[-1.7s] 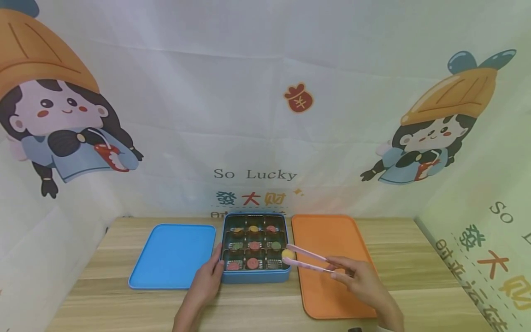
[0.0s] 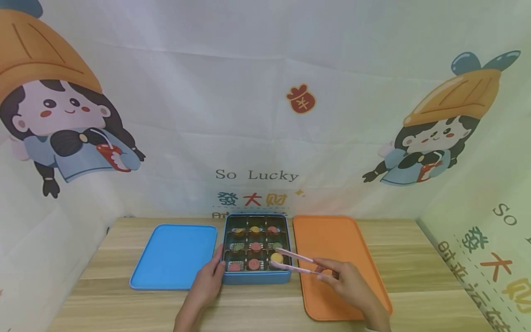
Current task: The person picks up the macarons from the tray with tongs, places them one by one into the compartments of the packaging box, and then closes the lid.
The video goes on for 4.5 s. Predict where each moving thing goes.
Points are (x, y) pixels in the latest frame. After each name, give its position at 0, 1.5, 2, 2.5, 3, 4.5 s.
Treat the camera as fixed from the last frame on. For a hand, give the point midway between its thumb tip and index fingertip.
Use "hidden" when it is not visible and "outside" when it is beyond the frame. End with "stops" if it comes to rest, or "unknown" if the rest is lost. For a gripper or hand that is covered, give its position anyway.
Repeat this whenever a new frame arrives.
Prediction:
pink-tipped metal tongs: (311, 267) (309, 270) (324, 264) (346, 266) (358, 273) (369, 276)
right hand: (304, 261) (303, 265) (316, 259) (335, 260) (347, 268) (370, 275)

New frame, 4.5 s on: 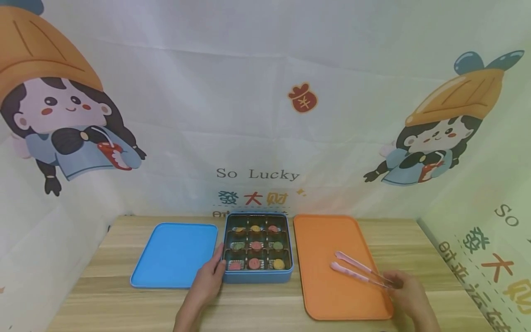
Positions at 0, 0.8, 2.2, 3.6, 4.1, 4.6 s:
right hand: (370, 275) (372, 278) (327, 227) (187, 257) (194, 259) (195, 258)

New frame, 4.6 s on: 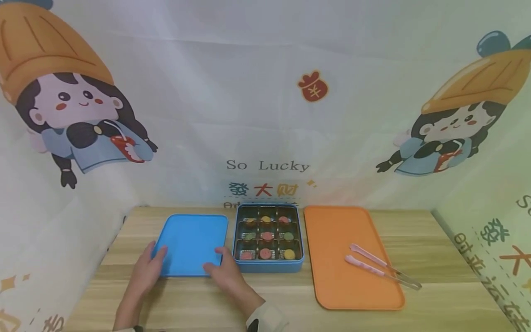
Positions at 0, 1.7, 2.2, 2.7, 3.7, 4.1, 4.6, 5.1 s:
blue box lid: (191, 244) (174, 252) (179, 244) (193, 236) (217, 233) (224, 233) (233, 233) (241, 232)
right hand: (207, 249) (204, 247) (212, 237) (226, 228) (248, 225) (254, 225) (263, 226) (271, 226)

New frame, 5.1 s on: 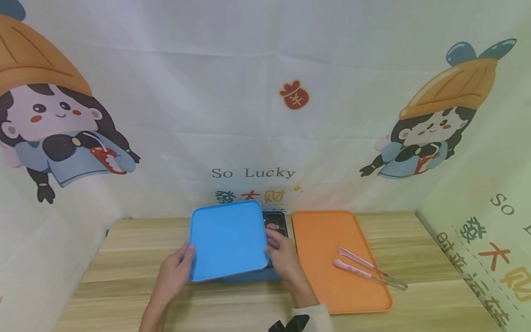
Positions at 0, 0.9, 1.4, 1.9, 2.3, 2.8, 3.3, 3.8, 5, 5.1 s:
blue box lid: (229, 241) (234, 229) (234, 220) (237, 221) (239, 223) (241, 231) (247, 232) (249, 229) (253, 235) (253, 236)
left hand: (190, 236) (194, 229) (196, 228) (194, 228) (193, 229) (194, 242) (204, 228) (210, 226) (217, 234) (217, 235)
right hand: (259, 233) (267, 223) (270, 219) (274, 217) (277, 218) (275, 220) (278, 220) (277, 220) (271, 227) (271, 227)

